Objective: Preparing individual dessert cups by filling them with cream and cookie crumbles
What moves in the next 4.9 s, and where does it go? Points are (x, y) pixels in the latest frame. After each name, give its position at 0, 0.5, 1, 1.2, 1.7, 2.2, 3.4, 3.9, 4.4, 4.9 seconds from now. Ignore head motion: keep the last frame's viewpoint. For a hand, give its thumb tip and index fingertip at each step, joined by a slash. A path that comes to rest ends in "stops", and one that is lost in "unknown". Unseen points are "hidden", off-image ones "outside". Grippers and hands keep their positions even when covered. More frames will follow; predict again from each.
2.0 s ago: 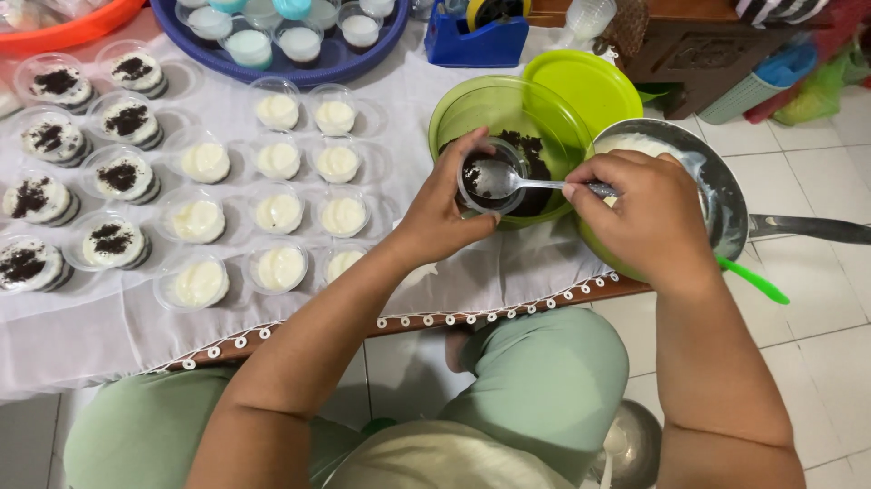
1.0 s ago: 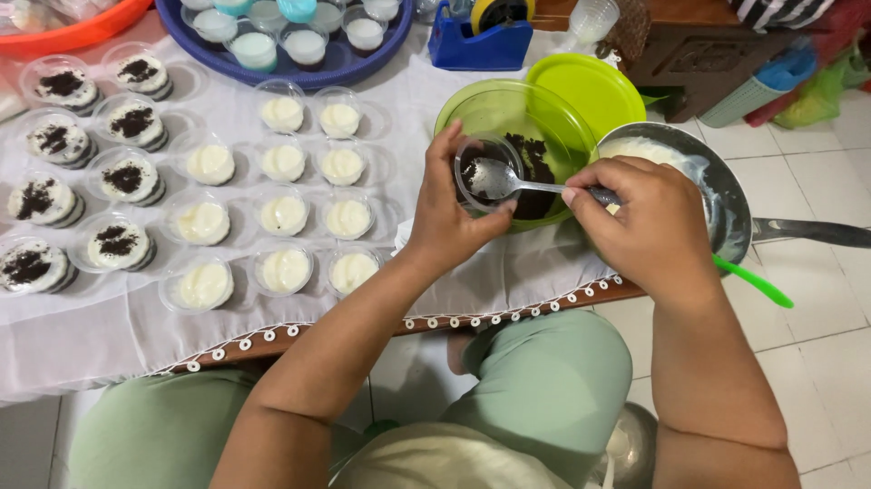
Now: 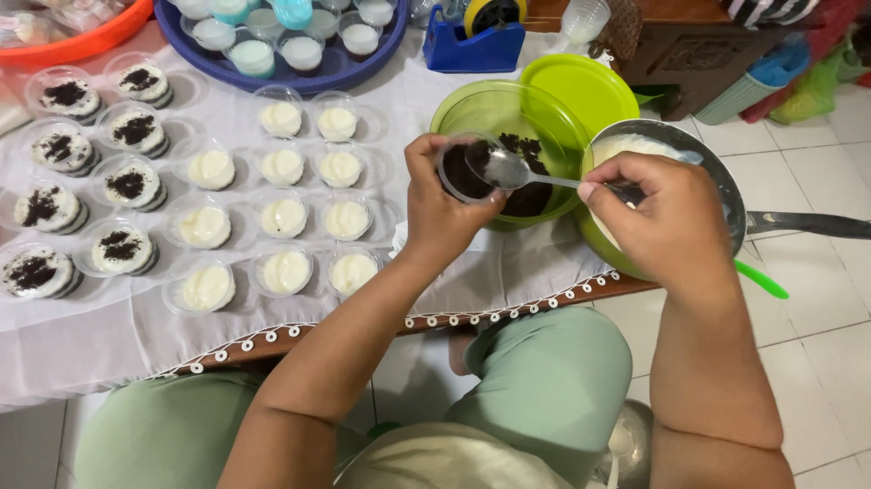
metal spoon: (542, 178) (558, 162) (572, 150) stops
green plastic ladle: (751, 274) (751, 274) (716, 242) (732, 253) (732, 253) (771, 235) (832, 215) (832, 212) (807, 206) (818, 204)
clear plastic dessert cup: (471, 168) (500, 193) (537, 209) (565, 197) (575, 194) (637, 198) (657, 207) (658, 209) (659, 215) (647, 206)
left hand: (503, 193)/(444, 141) (517, 235)/(490, 155) (541, 237)/(546, 164) (557, 203)/(574, 156) (587, 235)/(584, 160) (646, 234)/(639, 161) (664, 242)/(661, 142) (663, 245)/(653, 146) (660, 248)/(652, 146) (636, 240)/(649, 144)
right hand: (592, 193)/(593, 184) (583, 187)/(582, 198) (719, 258)/(720, 254) (746, 265)/(733, 269) (725, 255)/(717, 253) (766, 258)/(764, 254) (799, 233)/(809, 225) (795, 234)/(806, 227) (793, 240)/(793, 232) (805, 242)/(802, 236)

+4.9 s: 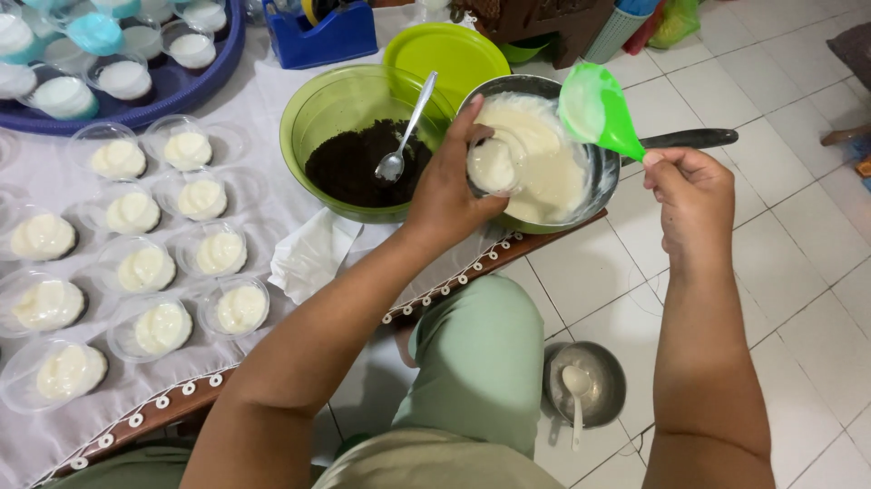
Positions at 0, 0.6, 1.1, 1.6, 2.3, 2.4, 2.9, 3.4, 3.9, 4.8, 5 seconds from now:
metal spoon: (410, 129) (410, 129) (404, 155) (404, 107) (355, 120) (353, 123) (356, 120) (354, 110) (351, 121) (393, 135) (392, 136)
green plastic ladle: (619, 130) (535, 190) (534, 204) (532, 220) stops
clear plastic dessert cup: (497, 164) (369, 190) (250, 191) (290, 153) (307, 143) (307, 143) (308, 146) (312, 150) (308, 142) outside outside
left hand: (501, 199)/(476, 101) (392, 226)/(323, 132) (290, 215)/(217, 149) (323, 179)/(264, 114) (337, 169)/(285, 106) (337, 169)/(285, 106) (336, 173)/(285, 110) (341, 176)/(290, 109) (337, 171)/(285, 105) outside (19, 158)/outside
right hand: (653, 164)/(649, 158) (546, 166)/(553, 157) (422, 137)/(417, 135) (439, 107)/(440, 101) (402, 120)/(394, 116) (401, 122)/(395, 120) (402, 121)/(396, 117) (399, 113)/(390, 108) (398, 127)/(392, 122) (443, 141)/(443, 138) (443, 145)/(442, 141)

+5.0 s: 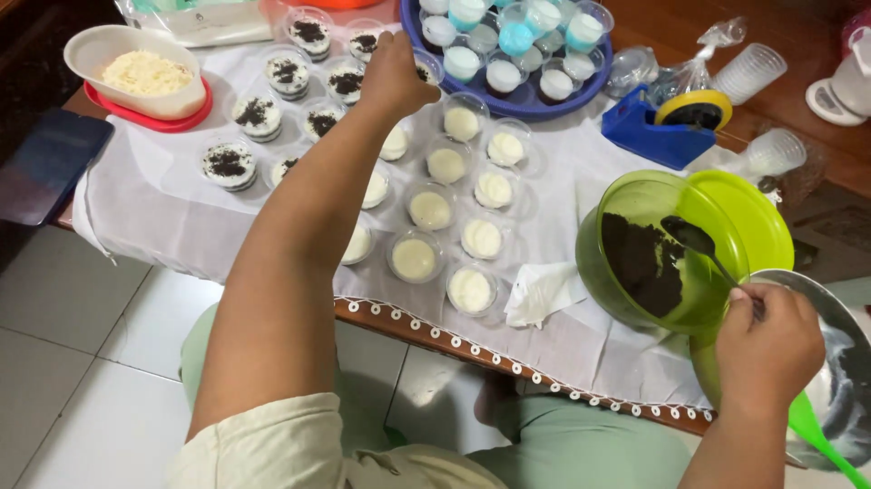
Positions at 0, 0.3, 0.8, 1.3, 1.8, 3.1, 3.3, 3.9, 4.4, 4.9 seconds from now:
metal spoon: (719, 265) (713, 263) (715, 273) (682, 242) (688, 265) (771, 261) (784, 271) (731, 278) stops
clear plastic dessert cup: (423, 69) (421, 91) (421, 100) stops
clear plastic dessert cup: (393, 141) (393, 141) (393, 141) (417, 100) (562, 206) (642, 231) (656, 234) (672, 253) (663, 244) (665, 244)
left hand: (430, 94)/(411, 49) (426, 110)/(405, 77) (410, 147)/(380, 125) (428, 132)/(396, 65) (575, 242)/(571, 163) (670, 237)/(644, 211) (655, 270)/(666, 206) (665, 291)/(691, 211) (673, 284)/(661, 205) (676, 282)/(666, 207)
right hand: (744, 298)/(747, 294) (736, 298)/(742, 296) (734, 307)/(737, 295) (705, 259)/(702, 256) (705, 285)/(703, 276) (794, 293)/(795, 288) (808, 296)/(816, 296) (756, 302)/(759, 298) (747, 300)/(749, 298) (746, 300)/(748, 297)

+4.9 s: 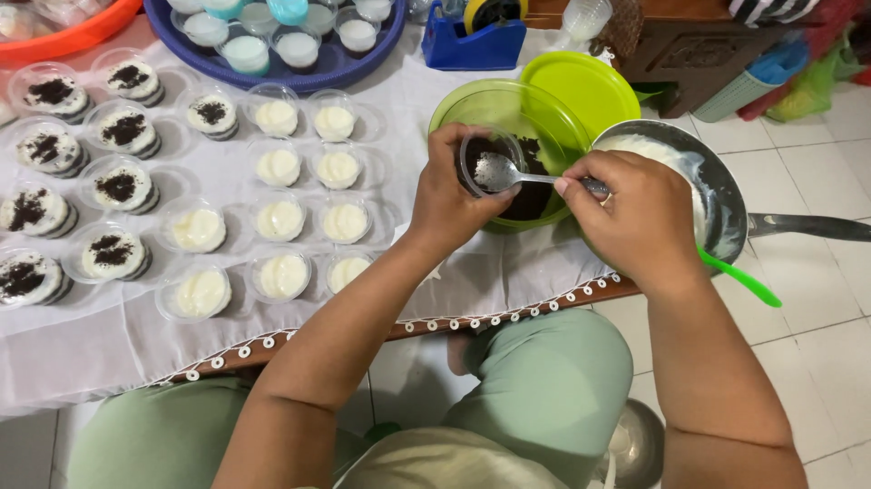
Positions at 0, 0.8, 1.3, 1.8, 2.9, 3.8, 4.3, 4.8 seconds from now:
metal spoon: (535, 178) (539, 177) (538, 178) (535, 180) (566, 167) (649, 179) stops
green plastic ladle: (720, 266) (720, 266) (720, 266) (720, 266) (720, 266) (722, 248) (756, 262) (798, 236)
clear plastic dessert cup: (490, 163) (490, 163) (489, 167) (487, 170) (451, 153) (566, 223) (593, 213) (648, 205)
left hand: (517, 194)/(472, 129) (499, 193)/(462, 114) (505, 194)/(457, 116) (509, 196)/(452, 128) (465, 166)/(450, 119) (572, 264)/(580, 185) (597, 254)/(601, 177) (647, 244)/(649, 164)
right hand: (568, 187)/(568, 183) (571, 187)/(572, 183) (569, 188)/(570, 184) (565, 192)/(567, 189) (585, 165)/(596, 169) (722, 254)/(709, 256) (735, 262)/(738, 268) (784, 264)/(783, 265)

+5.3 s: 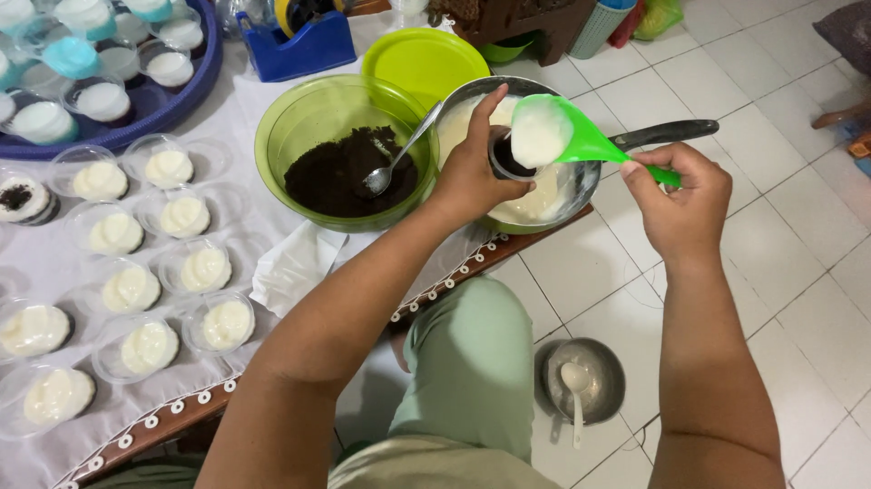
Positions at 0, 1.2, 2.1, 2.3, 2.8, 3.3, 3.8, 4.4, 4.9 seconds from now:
metal spoon: (406, 148) (406, 148) (406, 148) (406, 148) (406, 148) (406, 148) (406, 148) (390, 155) (376, 138)
green plastic ladle: (591, 143) (582, 151) (582, 140) (577, 141) (585, 135) (591, 139) (555, 191) (562, 190) (562, 190)
clear plastic dessert cup: (514, 153) (505, 165) (508, 162) (510, 163) (509, 165) (496, 176) (321, 239) (240, 273) (255, 217)
left hand: (524, 193)/(501, 87) (516, 196)/(473, 103) (512, 199)/(480, 92) (522, 191)/(468, 94) (519, 194)/(470, 95) (509, 205)/(465, 100) (345, 268)/(304, 185) (277, 303)/(228, 227) (292, 247)/(227, 180)
right hand: (628, 165)/(635, 162) (614, 177)/(626, 175) (617, 178)/(625, 174) (607, 174)/(615, 170) (612, 169)/(621, 169) (625, 172)/(627, 176) (474, 172)/(471, 165) (411, 141)/(412, 144) (415, 136)/(420, 133)

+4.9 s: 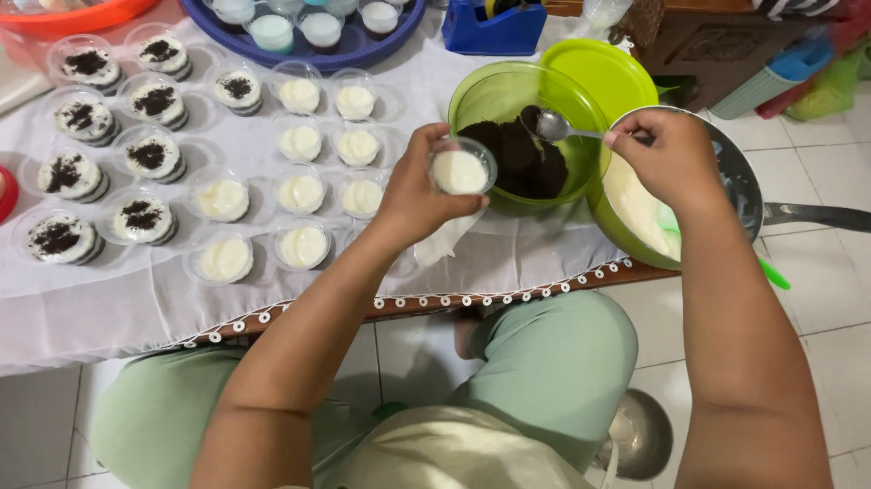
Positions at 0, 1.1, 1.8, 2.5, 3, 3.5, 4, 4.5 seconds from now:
metal spoon: (582, 133) (582, 124) (579, 122) (584, 144) (567, 150) stops
clear plastic dessert cup: (461, 168) (501, 138) (508, 138) (482, 142) (236, 111) (234, 134) stops
left hand: (479, 204)/(445, 130) (516, 172)/(489, 100) (528, 167)/(502, 102) (501, 178)/(469, 106) (262, 137)/(198, 91) (253, 151)/(195, 128) (233, 192)/(181, 176) (237, 201)/(194, 179)
right hand: (614, 141)/(616, 141) (613, 133)/(619, 131) (605, 132)/(613, 142) (611, 161)/(612, 155) (600, 166)/(603, 159) (596, 169)/(600, 168) (592, 171)/(595, 168) (586, 165)/(588, 153)

